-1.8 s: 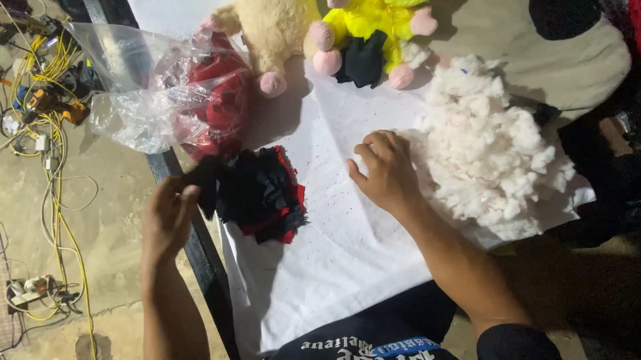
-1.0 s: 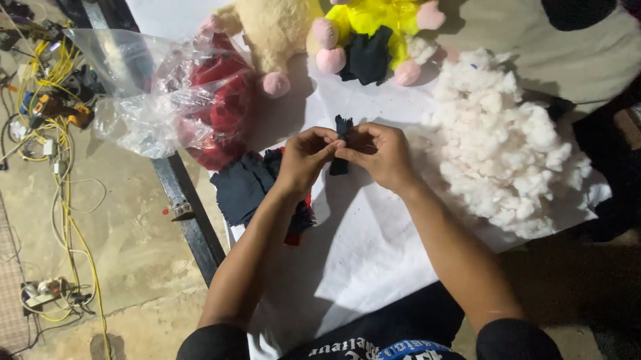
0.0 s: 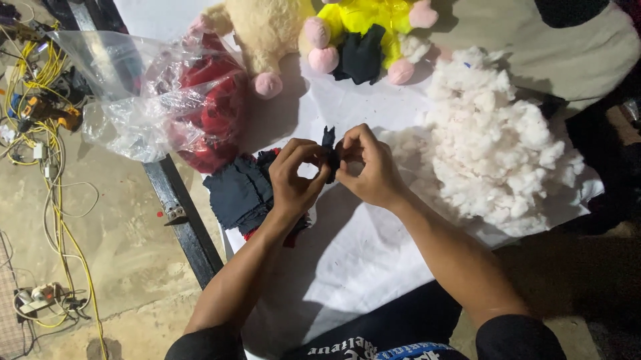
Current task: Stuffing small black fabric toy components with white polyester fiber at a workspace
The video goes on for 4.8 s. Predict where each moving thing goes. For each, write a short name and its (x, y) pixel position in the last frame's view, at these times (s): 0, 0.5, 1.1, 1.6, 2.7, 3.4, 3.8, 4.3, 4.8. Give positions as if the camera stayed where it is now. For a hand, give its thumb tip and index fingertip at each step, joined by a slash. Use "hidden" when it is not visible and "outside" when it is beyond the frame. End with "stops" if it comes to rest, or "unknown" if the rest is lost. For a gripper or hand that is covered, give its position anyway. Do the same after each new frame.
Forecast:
small black fabric toy piece: (330, 152) (298, 128) (310, 134) (320, 141) (321, 150) (319, 140) (320, 150) (335, 162) (321, 162)
white fiber tuft: hidden hidden (365, 151) (341, 177) (351, 166) (324, 156) (329, 157) stops
left hand: (328, 157)/(326, 153) (296, 145)/(308, 142) (303, 151)/(307, 143) (315, 157)/(319, 147) (320, 158)/(319, 149) (324, 157)/(322, 148) (325, 158)/(323, 148) (325, 158)/(314, 148) (310, 150)/(312, 133)
right hand: (339, 164)/(347, 149) (372, 168)/(370, 141) (363, 150)/(351, 132) (340, 168)/(335, 162) (340, 148)/(356, 150) (327, 165)/(330, 158) (345, 160)/(331, 157) (341, 168)/(338, 165) (343, 158)/(335, 165)

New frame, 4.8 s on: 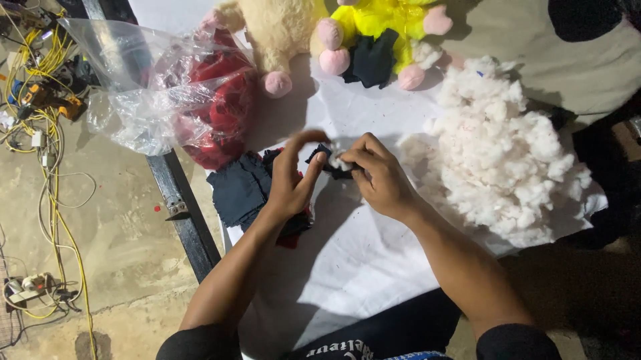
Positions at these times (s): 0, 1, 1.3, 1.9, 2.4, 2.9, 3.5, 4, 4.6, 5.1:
small black fabric toy piece: (330, 164) (335, 184) (332, 183) (337, 180) (337, 177) (336, 184) (336, 192) (331, 183) (333, 190) (332, 196)
white fiber tuft: (339, 160) (332, 163) (346, 177) (349, 161) hidden hidden hidden hidden hidden hidden
left hand: (320, 152)/(323, 135) (320, 150)/(326, 152) (323, 152)/(329, 158) (320, 155)/(326, 157) (319, 156)/(330, 155) (324, 159)/(331, 159) (331, 166)/(337, 169) (317, 158)/(327, 158) (331, 167)/(335, 171) (333, 167)/(335, 174)
right hand: (352, 161)/(344, 167) (340, 168)/(334, 164) (343, 181)/(340, 176) (349, 164)/(340, 157) (334, 170)/(338, 169) (335, 199)/(341, 194) (326, 209)/(347, 208) (337, 198)/(342, 185) (333, 199)/(348, 204) (325, 213)/(345, 215)

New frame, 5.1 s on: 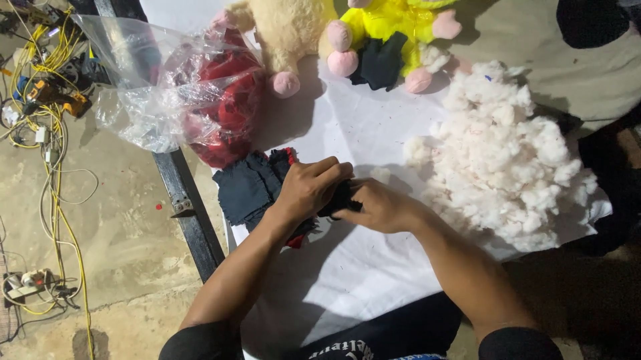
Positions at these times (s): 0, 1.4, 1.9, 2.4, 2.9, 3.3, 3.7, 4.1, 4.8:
small black fabric toy piece: (340, 197) (350, 191) (339, 166) (336, 162) (321, 144) (332, 142) (333, 143) (335, 149) (333, 152)
white fiber tuft: (370, 210) (370, 210) (370, 210) (370, 210) (370, 210) (363, 177) (356, 174) (354, 180) (363, 173)
left hand: (342, 169)/(344, 176) (345, 169)/(353, 169) (337, 166)/(322, 150) (348, 163)/(331, 170) (314, 147)/(313, 148) (326, 152)/(328, 146) (335, 160)/(334, 148) (340, 162)/(340, 153) (338, 161)/(333, 146)
right hand: (332, 214)/(352, 216) (350, 199)/(371, 209) (345, 180)/(350, 180) (352, 180)/(354, 184) (356, 247)/(350, 192) (352, 175)/(353, 170) (354, 168)/(351, 160) (352, 165)/(345, 165) (369, 172)/(346, 165)

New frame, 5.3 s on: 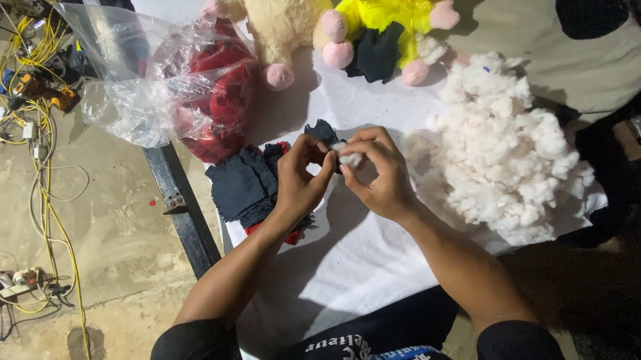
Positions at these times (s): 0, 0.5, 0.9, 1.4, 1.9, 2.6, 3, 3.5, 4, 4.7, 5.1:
small black fabric toy piece: (325, 142) (325, 142) (333, 143) (328, 145) (338, 151) (339, 173) (336, 167) (337, 171) (337, 172) (336, 155) (337, 159)
left hand: (332, 154)/(326, 148) (328, 149)/(323, 148) (340, 155)/(335, 153) (345, 155)/(340, 156) (342, 156)/(336, 155) (337, 153)/(336, 157) (325, 146)/(330, 149) (331, 151)/(338, 152) (332, 150)/(337, 150) (323, 136)/(326, 140) (322, 143)/(326, 142)
right hand: (341, 163)/(343, 154) (340, 164)/(336, 146) (351, 164)/(343, 157) (353, 152)/(348, 149) (340, 166)/(342, 165) (333, 196)/(347, 192) (325, 181)/(346, 185) (323, 182)/(347, 190) (328, 191)/(354, 194) (331, 170)/(348, 177) (331, 179)/(349, 190)

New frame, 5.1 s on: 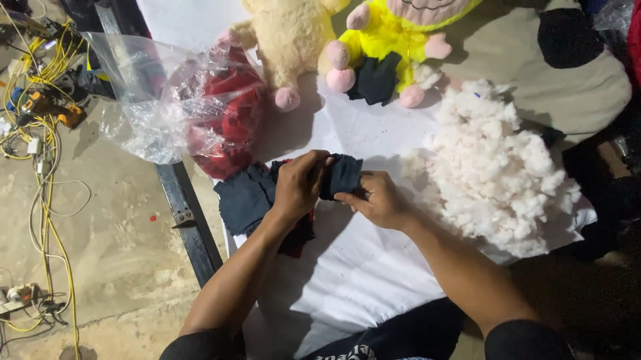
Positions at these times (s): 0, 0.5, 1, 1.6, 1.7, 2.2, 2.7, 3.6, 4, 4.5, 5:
small black fabric toy piece: (342, 176) (339, 177) (341, 181) (336, 177) (336, 180) (340, 185) (348, 191) (344, 184) (347, 192) (343, 187) (335, 153)
left hand: (328, 162)/(332, 161) (322, 164)/(329, 160) (325, 167)/(331, 164) (313, 158)/(322, 159) (315, 160)/(323, 161) (333, 165)/(339, 171) (344, 172)/(344, 179) (330, 165)/(332, 173) (341, 175)/(341, 180) (335, 171)/(338, 174) (333, 162)/(329, 147)
right hand: (336, 195)/(353, 205) (335, 190)/(348, 204) (336, 199)/(348, 211) (334, 197)/(340, 202) (337, 198)/(347, 209) (331, 207)/(353, 208) (338, 203)/(360, 217) (337, 206)/(349, 209) (343, 206)/(358, 223) (344, 207)/(358, 223) (362, 178)/(355, 154)

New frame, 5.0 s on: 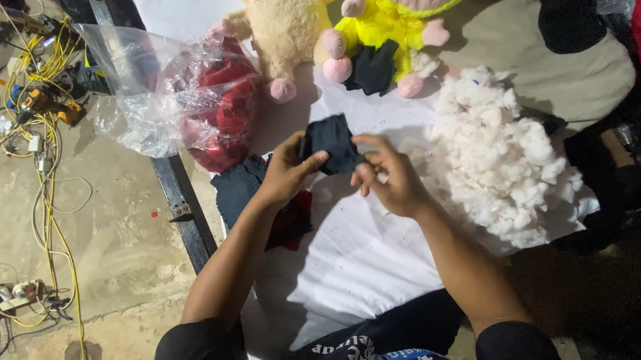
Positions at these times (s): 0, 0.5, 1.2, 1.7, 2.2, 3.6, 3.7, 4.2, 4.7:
small black fabric toy piece: (332, 144) (320, 136) (337, 152) (338, 148) (345, 162) (351, 160) (350, 162) stops
left hand: (329, 153)/(325, 138) (312, 141)/(314, 129) (333, 159)/(332, 142) (335, 160)/(332, 143) (345, 171)/(342, 154) (347, 170)/(341, 133) (348, 174)/(345, 140) (347, 175)/(339, 134) (340, 173)/(339, 142)
right hand: (358, 169)/(351, 145) (331, 206)/(323, 191) (365, 149)/(376, 146) (352, 161)/(354, 142) (342, 175)/(344, 170) (341, 167)/(358, 183) (343, 167)/(352, 180) (360, 171)/(373, 200) (349, 176)/(365, 208)

